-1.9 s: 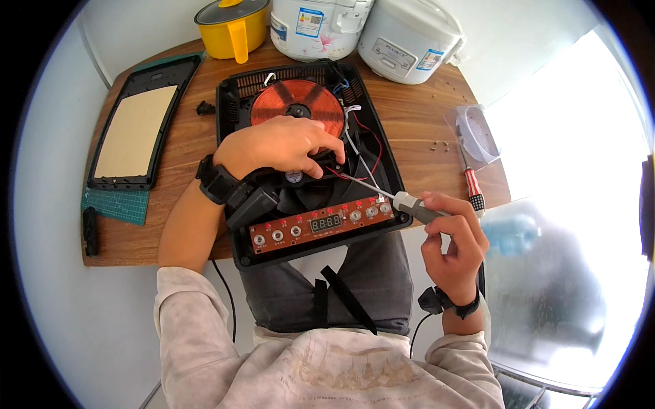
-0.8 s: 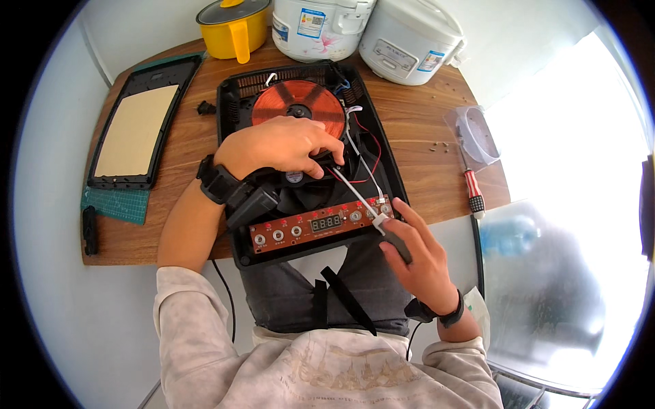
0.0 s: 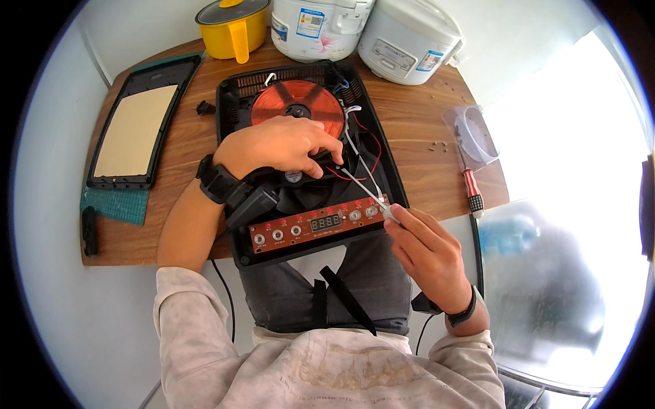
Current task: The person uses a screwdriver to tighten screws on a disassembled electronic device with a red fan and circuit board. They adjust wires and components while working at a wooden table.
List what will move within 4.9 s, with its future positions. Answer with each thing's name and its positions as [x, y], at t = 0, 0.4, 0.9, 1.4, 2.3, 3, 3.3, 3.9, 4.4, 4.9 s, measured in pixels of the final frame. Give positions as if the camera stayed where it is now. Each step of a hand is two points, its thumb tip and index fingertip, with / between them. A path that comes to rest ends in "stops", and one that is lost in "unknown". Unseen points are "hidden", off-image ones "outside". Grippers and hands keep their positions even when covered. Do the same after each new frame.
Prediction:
gray and white screwdriver: [390, 213] [394, 211] [396, 210] [397, 209] [404, 190] [403, 192] [402, 192] [387, 192] [382, 151] [365, 130]
right hand: [397, 241]/[393, 225] [402, 236]/[398, 227] [403, 232]/[398, 225] [404, 228]/[403, 223] [417, 212]/[414, 201] [414, 215]/[412, 204] [414, 215]/[412, 205] [397, 214]/[401, 199] [390, 136]/[413, 107] [389, 113]/[395, 80]

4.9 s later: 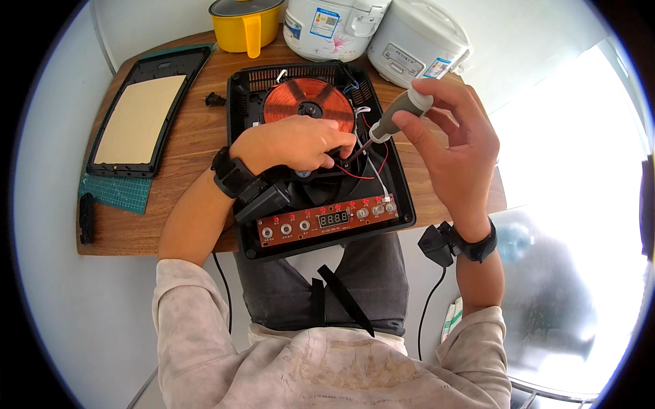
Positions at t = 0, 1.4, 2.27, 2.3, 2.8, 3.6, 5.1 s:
gray and white screwdriver: [383, 130] [380, 211] [395, 223] [395, 225] [386, 224] [401, 203] [395, 204]
left hand: [329, 165]/[339, 154] [332, 168]/[339, 155] [330, 173]/[343, 161] [329, 175]/[343, 162] [328, 173]/[340, 163] [338, 207]/[328, 164] [335, 207]/[329, 166]
right hand: [406, 115]/[414, 85] [383, 254]/[385, 244] [401, 260]/[405, 248] [400, 262]/[403, 251] [393, 264]/[395, 251] [410, 231]/[412, 206] [399, 226]/[402, 200]

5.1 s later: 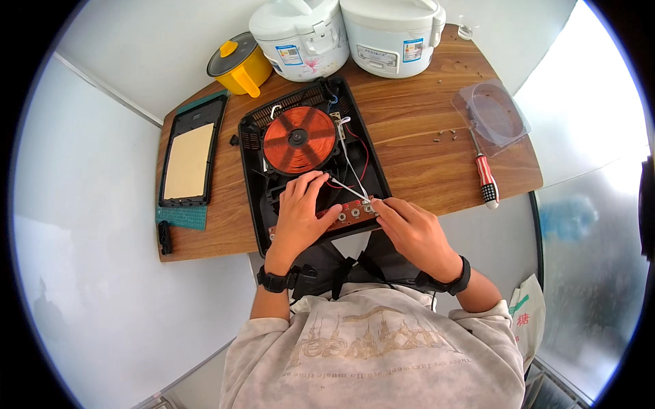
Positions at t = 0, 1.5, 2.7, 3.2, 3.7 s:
gray and white screwdriver: [375, 204] [354, 154] [308, 147] [298, 145] [295, 150]
right hand: [384, 223]/[377, 201] [360, 157]/[360, 131] [306, 155]/[291, 129] [295, 156]/[277, 131] [289, 164]/[277, 140]

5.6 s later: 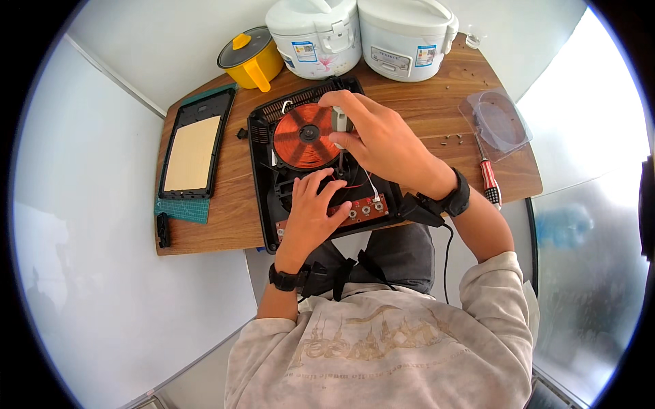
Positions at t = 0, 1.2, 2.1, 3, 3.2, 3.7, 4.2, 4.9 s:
gray and white screwdriver: [340, 131] [321, 133] [321, 139] [320, 140] [321, 137] [326, 136] [324, 135] [328, 130]
right hand: [336, 138]/[328, 104] [315, 144]/[302, 114] [320, 145]/[304, 125] [319, 141]/[309, 123] [320, 142]/[314, 123] [324, 136]/[317, 119] [327, 133]/[316, 117] [329, 137]/[318, 112]

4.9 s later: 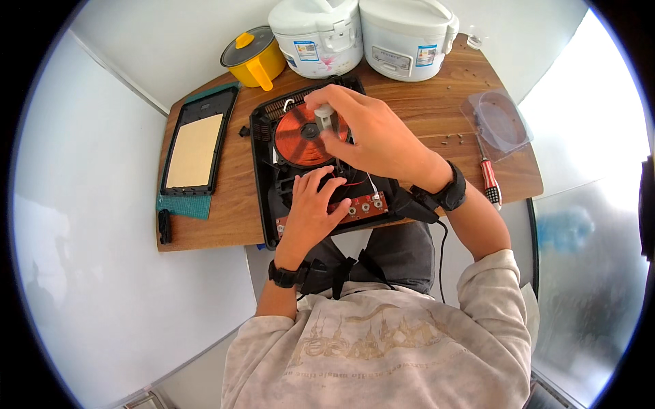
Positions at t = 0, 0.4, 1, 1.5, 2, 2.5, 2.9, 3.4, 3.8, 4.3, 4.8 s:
gray and white screwdriver: [327, 127] [342, 136] [375, 133] [363, 124] [373, 122] [372, 121] [369, 121] [375, 123] [385, 130] [414, 126] [432, 168]
right hand: [329, 133]/[318, 109] [335, 145]/[333, 114] [370, 121]/[392, 102] [353, 111]/[372, 85] [366, 104]/[385, 90] [364, 102]/[385, 91] [363, 101]/[381, 87] [369, 103]/[389, 96] [384, 109]/[402, 110] [420, 121]/[448, 120] [433, 178]/[455, 183]

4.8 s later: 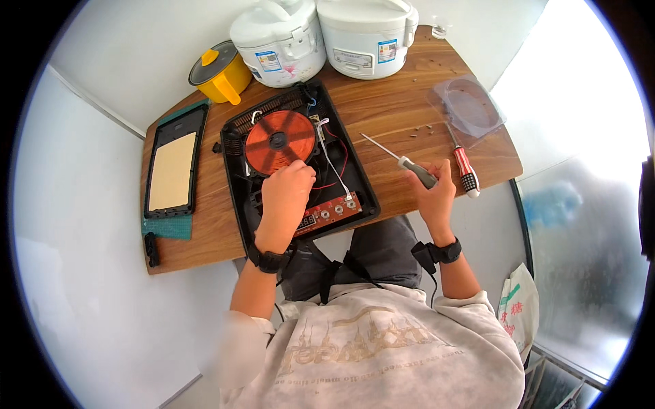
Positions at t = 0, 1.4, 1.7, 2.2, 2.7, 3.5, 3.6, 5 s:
left hand: [311, 177]/[310, 176] [310, 175]/[305, 174] [309, 176]/[303, 174] [311, 178]/[305, 174] [310, 172]/[305, 170] [307, 171]/[297, 171] [307, 170]/[297, 169] [357, 114]/[354, 110]
right hand: [405, 171]/[428, 174] [401, 180]/[412, 175] stops

